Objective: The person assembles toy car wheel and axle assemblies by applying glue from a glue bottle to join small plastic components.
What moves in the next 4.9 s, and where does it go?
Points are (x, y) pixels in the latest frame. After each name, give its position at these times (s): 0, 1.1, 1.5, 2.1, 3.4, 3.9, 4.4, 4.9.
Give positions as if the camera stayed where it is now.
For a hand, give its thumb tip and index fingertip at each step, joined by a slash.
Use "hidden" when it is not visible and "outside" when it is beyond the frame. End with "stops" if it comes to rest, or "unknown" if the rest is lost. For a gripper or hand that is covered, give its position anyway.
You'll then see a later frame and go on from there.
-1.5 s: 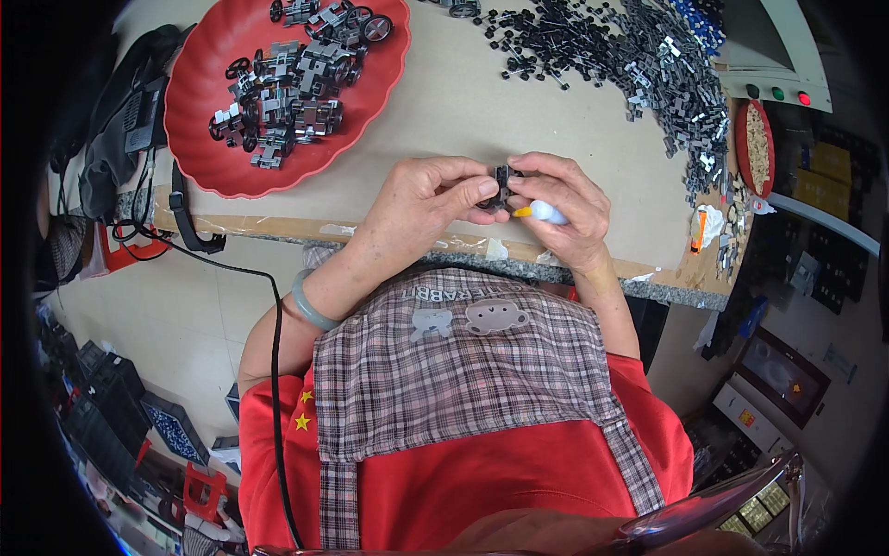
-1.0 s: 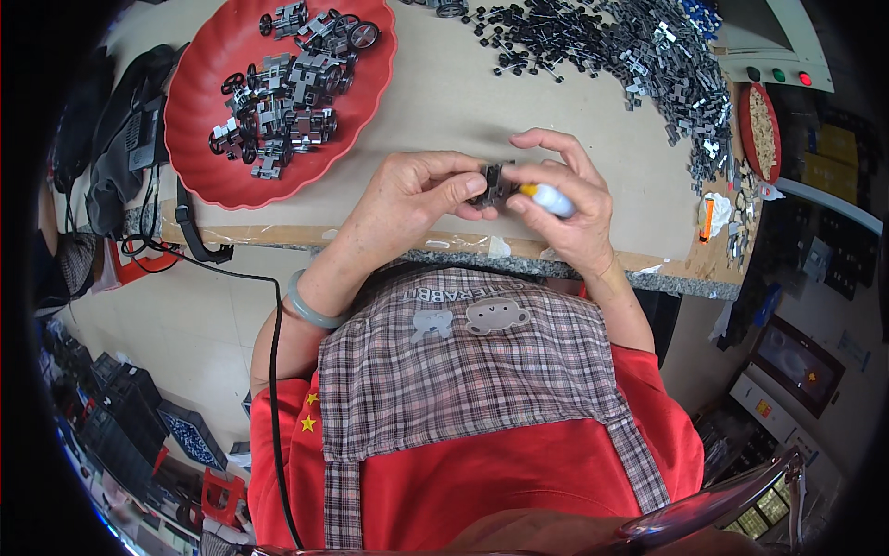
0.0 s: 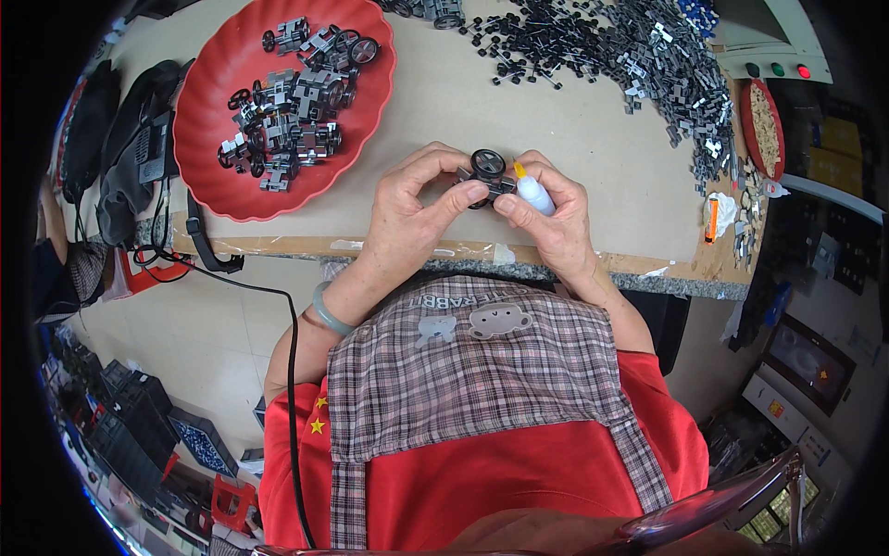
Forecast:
white glue bottle with yellow nozzle: (533, 193) (562, 143) (503, 43) (518, 12) (561, 104) (584, 113) (528, 201) (527, 207)
gray toy car chassis with black wheels: (488, 178) (429, 135) (339, 122) (224, 121) stops
gray toy car chassis with black wheels: (446, 13) (446, 13) (446, 13) (470, 14) (465, 185) (470, 176) (467, 167) (474, 171)
left hand: (482, 188)/(477, 170) (428, 159)/(413, 127) (284, 105)/(263, 75) (385, 144)/(395, 114) (466, 192)/(470, 173) (471, 181)/(479, 168) (472, 179)/(469, 162) (484, 189)/(475, 174)
right hand: (495, 201)/(500, 186) (522, 149)/(521, 124) (479, 49)/(483, 27) (477, 23)/(482, 17) (536, 110)/(540, 96) (559, 106)/(562, 94) (503, 192)/(499, 163) (505, 190)/(506, 168)

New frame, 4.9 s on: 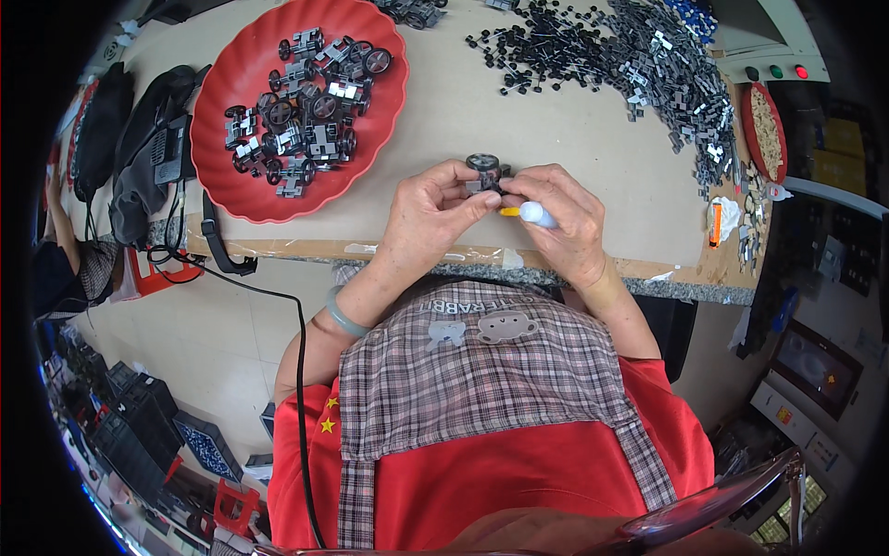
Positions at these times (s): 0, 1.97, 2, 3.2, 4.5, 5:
white glue bottle with yellow nozzle: (535, 213) (570, 158) (571, 158) (548, 169) stops
gray toy car chassis with black wheels: (483, 178) (466, 177) (465, 177) (464, 184) hidden (465, 178)
small axle with two black wheels: (503, 181) (465, 158) (464, 158) (468, 165) hidden (465, 159)
left hand: (493, 196)/(484, 181) (439, 157)/(461, 150) (440, 157)/(462, 151) (441, 161)/(465, 160) unknown
right hand: (514, 197)/(514, 175) (551, 171)/(558, 127) (551, 172)/(560, 128) (538, 179)/(558, 124) (532, 186)/(563, 129) (526, 189)/(561, 134)

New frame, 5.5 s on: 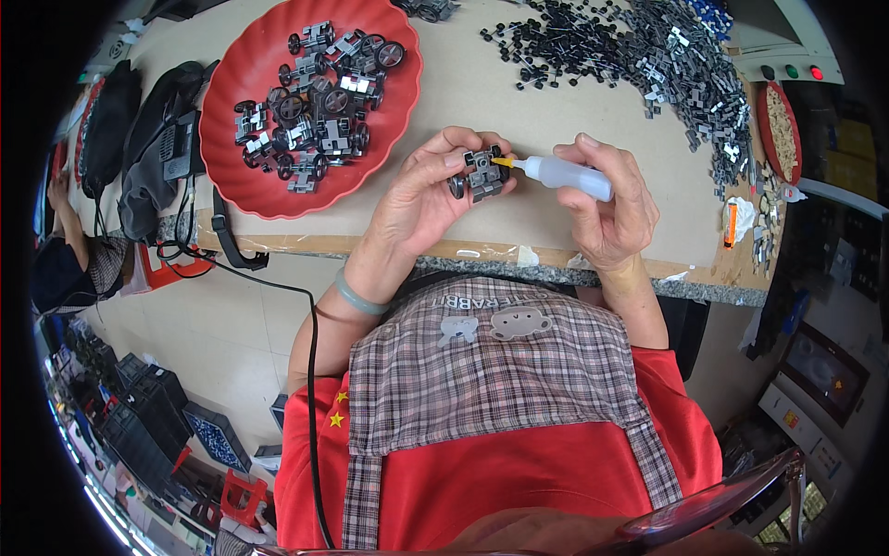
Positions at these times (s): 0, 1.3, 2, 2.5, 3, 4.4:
white glue bottle with yellow nozzle: (565, 175) (560, 183) (551, 181) (569, 178) (573, 184) (695, 147)
left hand: (458, 152)/(477, 145) (451, 148)/(480, 145) (451, 149)/(481, 144) (452, 149)/(480, 143) (456, 153)/(477, 143) (438, 158)/(456, 146)
right hand: (542, 192)/(581, 133) (545, 200)/(573, 141) (534, 197)/(564, 140) (556, 194)/(583, 138) (554, 198)/(591, 145) (689, 148)/(697, 136)

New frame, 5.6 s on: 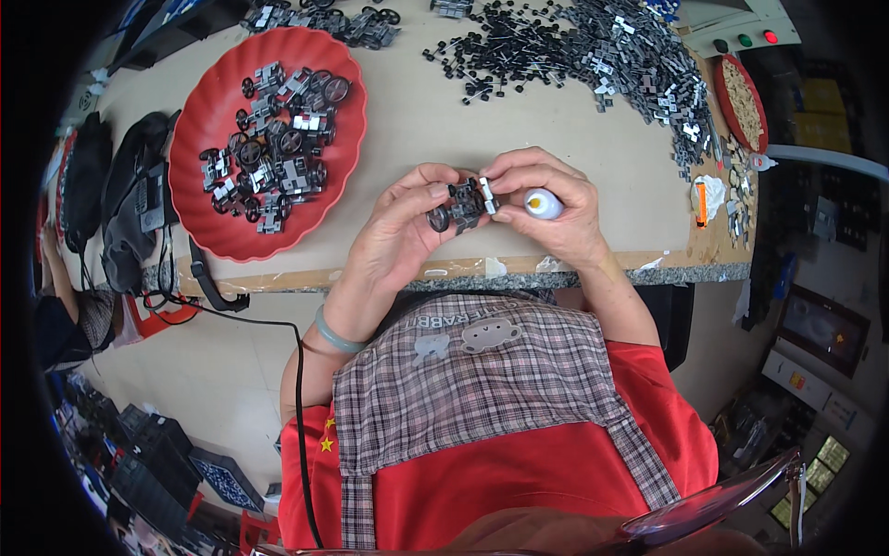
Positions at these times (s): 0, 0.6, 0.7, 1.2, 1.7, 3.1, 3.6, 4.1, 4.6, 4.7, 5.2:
white glue bottle with yellow nozzle: (542, 204) (536, 211) (532, 218) (525, 203) (518, 187) (518, 171) (472, 180) (444, 191) (449, 196) (449, 197) (466, 196)
gray toy car chassis with black wheels: (460, 206) (466, 212) (467, 212) (464, 221) (463, 184) (319, 139) hidden hidden hidden hidden hidden
small gray plastic plate: (488, 196) (479, 203) (478, 202) (480, 215) hidden hidden hidden hidden hidden hidden hidden
left hand: (443, 185)/(456, 178) (458, 190)/(462, 190) (458, 191)/(461, 188) (459, 195)/(467, 171) (474, 208)/(475, 170) (338, 164)/(315, 145) (430, 207)/(422, 153) (462, 210)/(460, 189) (466, 216)/(463, 196) (467, 217)/(464, 196) (482, 215)/(482, 193)
right hand: (494, 214)/(494, 188) (488, 217)/(487, 196) (485, 215)/(483, 193) (484, 219)/(480, 181) (475, 205)/(476, 185) (493, 188)/(486, 159) (445, 201)/(431, 160) (662, 45)/(669, 30) (638, 86)/(641, 74) (633, 100)/(635, 87) (606, 146)/(602, 118)

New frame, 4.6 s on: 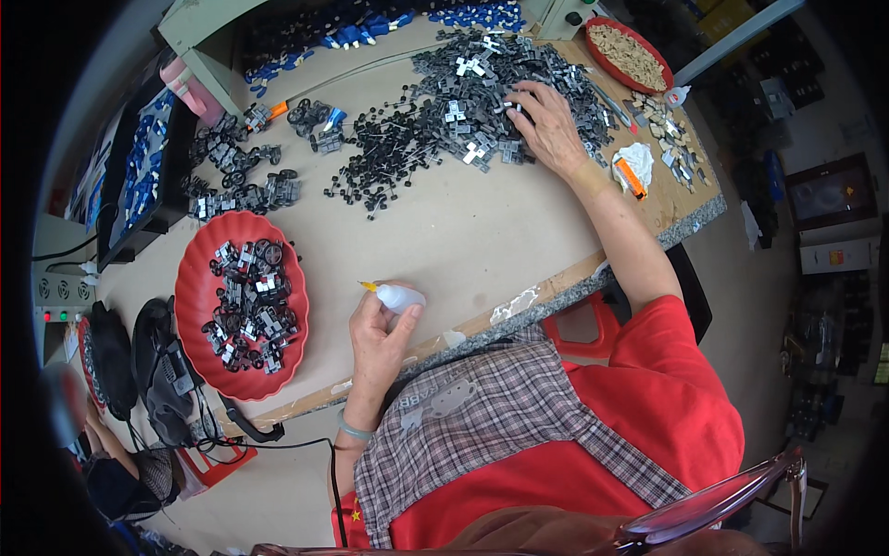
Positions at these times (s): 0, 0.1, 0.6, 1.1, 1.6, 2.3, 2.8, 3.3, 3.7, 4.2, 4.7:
white glue bottle with yellow nozzle: (397, 296) (398, 297) (408, 292) (433, 250) (445, 226) (450, 228) (465, 215) (417, 194) (403, 207) (410, 198) (430, 231)
gray toy car chassis with black wheels: (326, 140) (326, 140) (326, 140) (326, 140) (339, 142) (360, 145) (389, 262) (386, 282) stops
left hand: (418, 306)/(409, 291) (419, 306)/(410, 291) (426, 301)/(420, 283) (433, 285)/(425, 245) (331, 136)/(329, 116) (349, 134)/(357, 135) (355, 262)/(388, 241) (357, 285)/(376, 271) (362, 284)/(382, 275) (365, 286)/(385, 275) (365, 287)/(386, 267)
right hand: (513, 113)/(511, 99) (514, 128)/(511, 115) (504, 188)/(485, 167) (440, 253)/(425, 232) (452, 226)/(437, 213) (456, 226)/(440, 214) (469, 218)/(448, 202) (406, 202)/(398, 189) (401, 210)/(398, 198) (406, 206)/(399, 197) (406, 250)/(406, 237)

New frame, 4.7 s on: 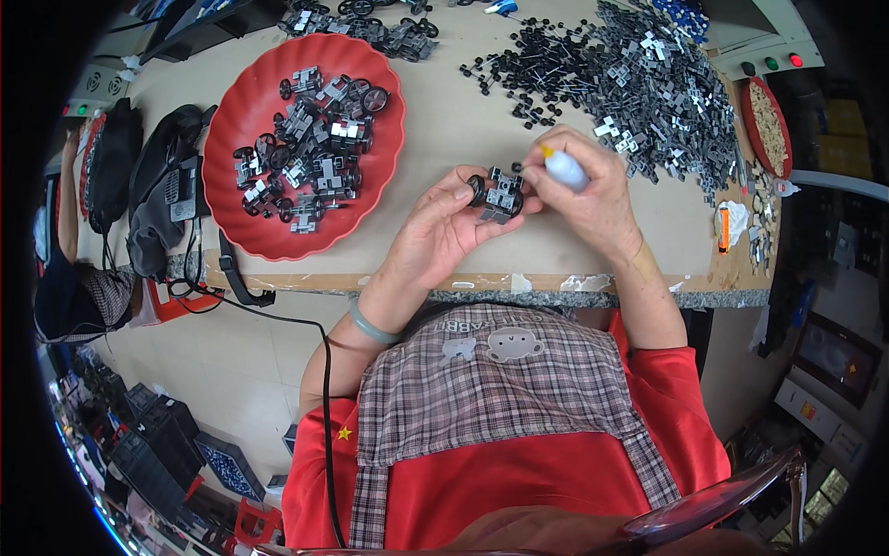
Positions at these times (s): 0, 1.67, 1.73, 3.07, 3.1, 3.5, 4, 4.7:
white glue bottle with yellow nozzle: (564, 168) (570, 168) (570, 172) (573, 198) (572, 198) (568, 197) (570, 203) (558, 210)
small axle with two black wheels: (521, 177) (488, 185) stops
right hand: (528, 172)/(535, 159) (555, 171)/(558, 144) (552, 177)/(559, 145) (569, 204)/(593, 144) (569, 204)/(593, 144) (567, 203)/(587, 141) (561, 211)/(589, 150) (543, 218)/(571, 158)

